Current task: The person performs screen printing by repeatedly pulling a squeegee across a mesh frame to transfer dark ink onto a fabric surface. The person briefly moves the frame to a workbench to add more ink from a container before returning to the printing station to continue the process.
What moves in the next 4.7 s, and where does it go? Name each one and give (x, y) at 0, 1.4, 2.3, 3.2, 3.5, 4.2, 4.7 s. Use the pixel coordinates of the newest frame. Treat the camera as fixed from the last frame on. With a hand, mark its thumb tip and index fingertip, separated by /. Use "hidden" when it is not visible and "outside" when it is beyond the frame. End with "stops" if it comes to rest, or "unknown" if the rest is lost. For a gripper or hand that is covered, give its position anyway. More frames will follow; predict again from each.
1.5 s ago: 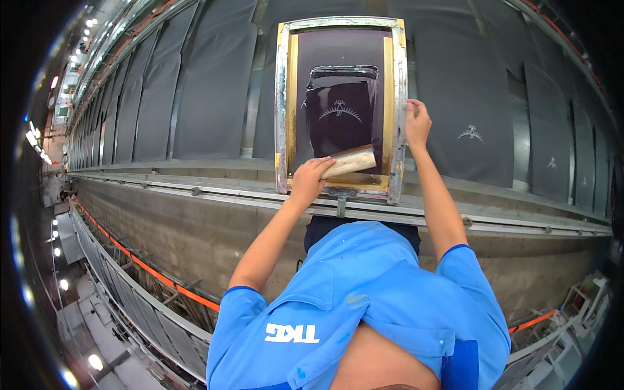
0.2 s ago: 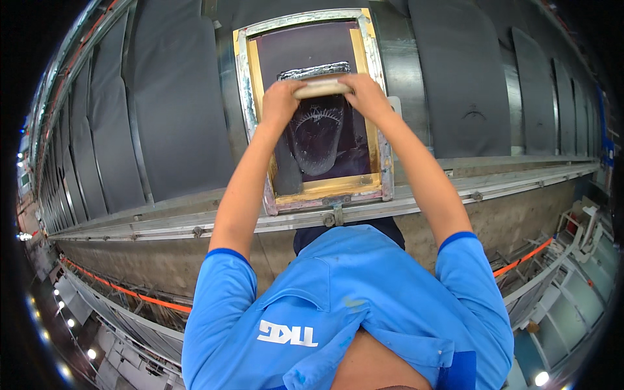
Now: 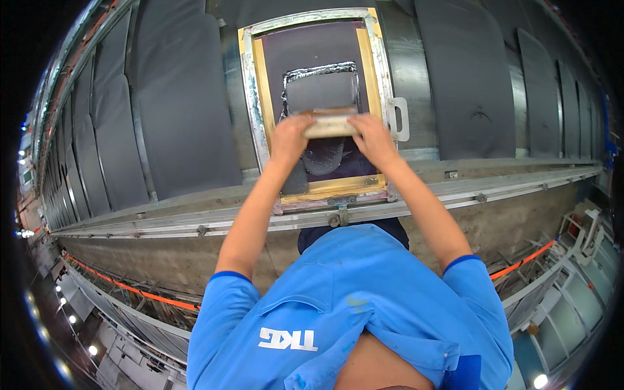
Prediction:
metal screen printing frame with purple mesh: (320, 110) (239, 119) (198, 134) (191, 141) (191, 141) (200, 129) (198, 133)
wooden squeegee: (330, 125) (262, 193) (207, 200) (189, 208) (189, 209) (205, 186) (188, 183)
left hand: (301, 130)/(314, 121) (240, 213)/(243, 193) (193, 219)/(194, 200) (178, 221)/(180, 205) (178, 220)/(180, 205) (190, 203)/(192, 188) (182, 199)/(178, 191)
right hand: (357, 135)/(351, 119) (296, 97)/(296, 94) (230, 127)/(233, 121) (381, 165)/(408, 157) (378, 165)/(406, 156) (240, 112)/(246, 102) (245, 111)/(248, 107)

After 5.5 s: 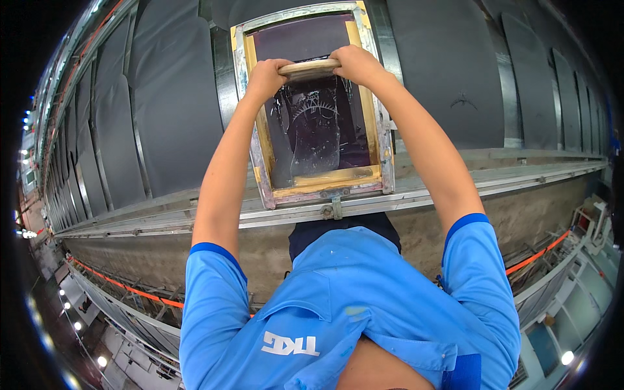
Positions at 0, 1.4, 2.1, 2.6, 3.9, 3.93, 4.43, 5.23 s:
metal screen printing frame with purple mesh: (314, 105) (309, 96) (307, 96) (309, 100) (311, 96) (312, 98) (301, 91) (297, 89)
wooden squeegee: (309, 68) (327, 160) (327, 163) (309, 81) (312, 100) (315, 108) (321, 158) (258, 133)
left hand: (286, 79)/(294, 65) (301, 177)/(314, 158) (305, 185)/(312, 162) (283, 92)/(291, 78) (287, 118)/(295, 99) (288, 127)/(297, 107) (302, 182)/(308, 158) (270, 149)/(255, 144)
right hand: (337, 72)/(333, 62) (393, 75)/(392, 71) (386, 84)/(384, 82) (374, 86)/(376, 72) (385, 74)/(387, 73) (386, 74)/(388, 73) (382, 75)/(380, 73) (378, 85)/(375, 82)

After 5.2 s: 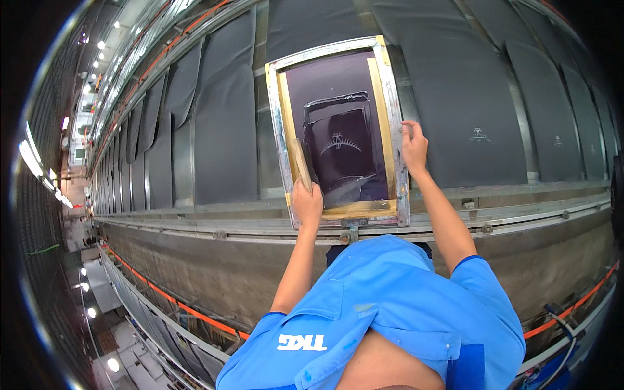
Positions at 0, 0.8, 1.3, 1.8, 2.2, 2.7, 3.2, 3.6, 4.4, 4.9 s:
metal screen printing frame with purple mesh: (338, 134) (340, 133) (344, 139) (345, 140) (345, 140) (349, 142) (340, 138) (341, 139) (343, 144) (339, 139)
wooden squeegee: (303, 168) (340, 147) (332, 163) (345, 112) (351, 170) (340, 123) (348, 195) (352, 194) (345, 173) (347, 124)
left hand: (311, 182)/(300, 177) (313, 158)/(331, 140) (313, 176)/(318, 162) (325, 121)/(332, 111) (327, 175)/(336, 164) (320, 137)/(325, 124) (326, 209)/(335, 190) (332, 212)/(339, 193) (326, 177)/(330, 168) (325, 129)/(332, 117)
right hand: (405, 127)/(404, 125) (404, 124)/(402, 121) (406, 126)/(405, 124) (367, 118)/(364, 101) (375, 181)/(368, 164) (405, 127)/(407, 122) (406, 114)/(408, 112) (406, 126)/(407, 124) (403, 130)/(407, 126) (368, 129)/(363, 117)

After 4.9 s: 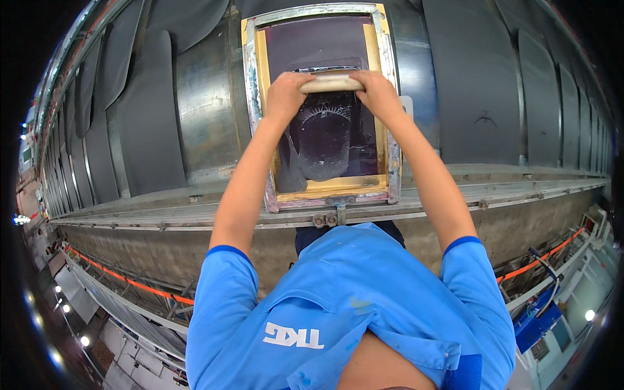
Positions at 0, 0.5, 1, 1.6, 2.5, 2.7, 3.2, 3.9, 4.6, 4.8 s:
metal screen printing frame with purple mesh: (324, 105) (324, 105) (321, 101) (237, 110) (170, 135) (180, 135) (176, 138) (176, 138) (183, 132) (177, 132)
wooden squeegee: (331, 85) (334, 158) (323, 101) (255, 180) (159, 185) (166, 178) (169, 148) (174, 175) (157, 142) (153, 155)
left hand: (302, 90)/(312, 76) (306, 159)/(319, 145) (298, 122)/(307, 102) (239, 197)/(241, 178) (157, 197)/(153, 190) (160, 192)/(159, 182) (156, 159)/(162, 148) (163, 181)/(166, 172) (151, 153)/(148, 143) (149, 167)/(144, 158)
right hand: (358, 91)/(352, 77) (364, 163)/(365, 142) (395, 89)/(396, 86) (311, 87)/(312, 83) (197, 120)/(200, 114) (206, 118)/(209, 112) (162, 139)/(166, 121) (191, 184)/(183, 172) (204, 116)/(208, 112) (195, 118)/(199, 114)

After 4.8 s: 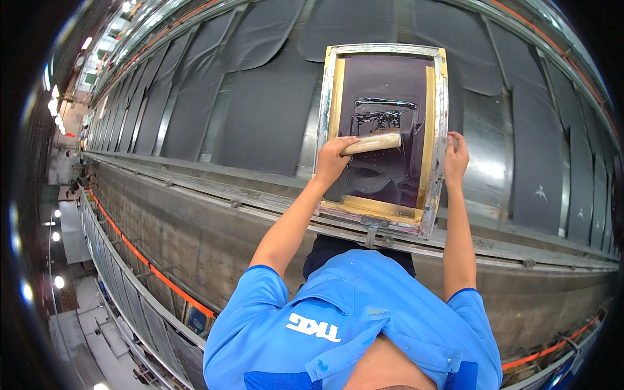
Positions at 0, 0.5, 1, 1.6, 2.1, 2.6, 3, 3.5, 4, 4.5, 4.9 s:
wooden squeegee: (371, 143) (369, 137) (383, 118) (386, 144) (381, 123) (378, 167) (377, 193) (379, 155) (390, 109) (371, 185) (382, 109)
left hand: (348, 154)/(357, 138) (349, 149)/(356, 134) (361, 121)/(369, 111) (360, 144)/(373, 136) (357, 131)/(365, 120) (351, 177)/(368, 160) (350, 200)/(366, 184) (351, 163)/(364, 147) (369, 109)/(378, 102) (346, 180)/(360, 170) (356, 116)/(364, 105)
right hand: (449, 136)/(448, 135) (444, 143)/(444, 141) (441, 144)/(445, 139) (407, 161)/(405, 144) (443, 149)/(451, 140) (452, 132)/(452, 131) (446, 138)/(445, 137) (444, 144)/(444, 143) (412, 122)/(412, 112) (394, 200)/(397, 182) (438, 141)/(442, 137)

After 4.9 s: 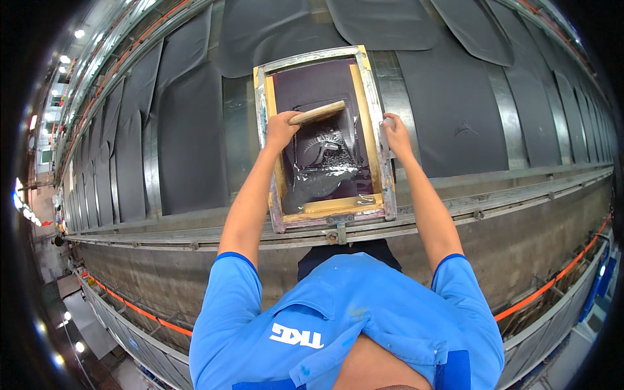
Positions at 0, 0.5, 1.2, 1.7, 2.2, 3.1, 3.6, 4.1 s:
metal screen printing frame with purple mesh: (324, 138) (312, 134) (315, 133) (318, 136) (316, 139) (318, 133) (298, 129) (254, 146)
wooden squeegee: (316, 113) (307, 138) (302, 164) (325, 183) (314, 108) (311, 112) (313, 188) (266, 209)
left hand: (294, 130)/(298, 117) (288, 154)/(291, 137) (288, 180)/(286, 169) (299, 200)/(311, 183) (292, 121)/(298, 107) (291, 124)/(297, 110) (287, 205)/(295, 186) (246, 223)/(251, 204)
right hand: (380, 121)/(383, 115) (384, 106)/(383, 105) (388, 115)/(387, 113) (385, 117)/(386, 113) (338, 113)/(336, 101) (384, 116)/(386, 111) (374, 101)/(373, 100) (320, 126)/(321, 125)

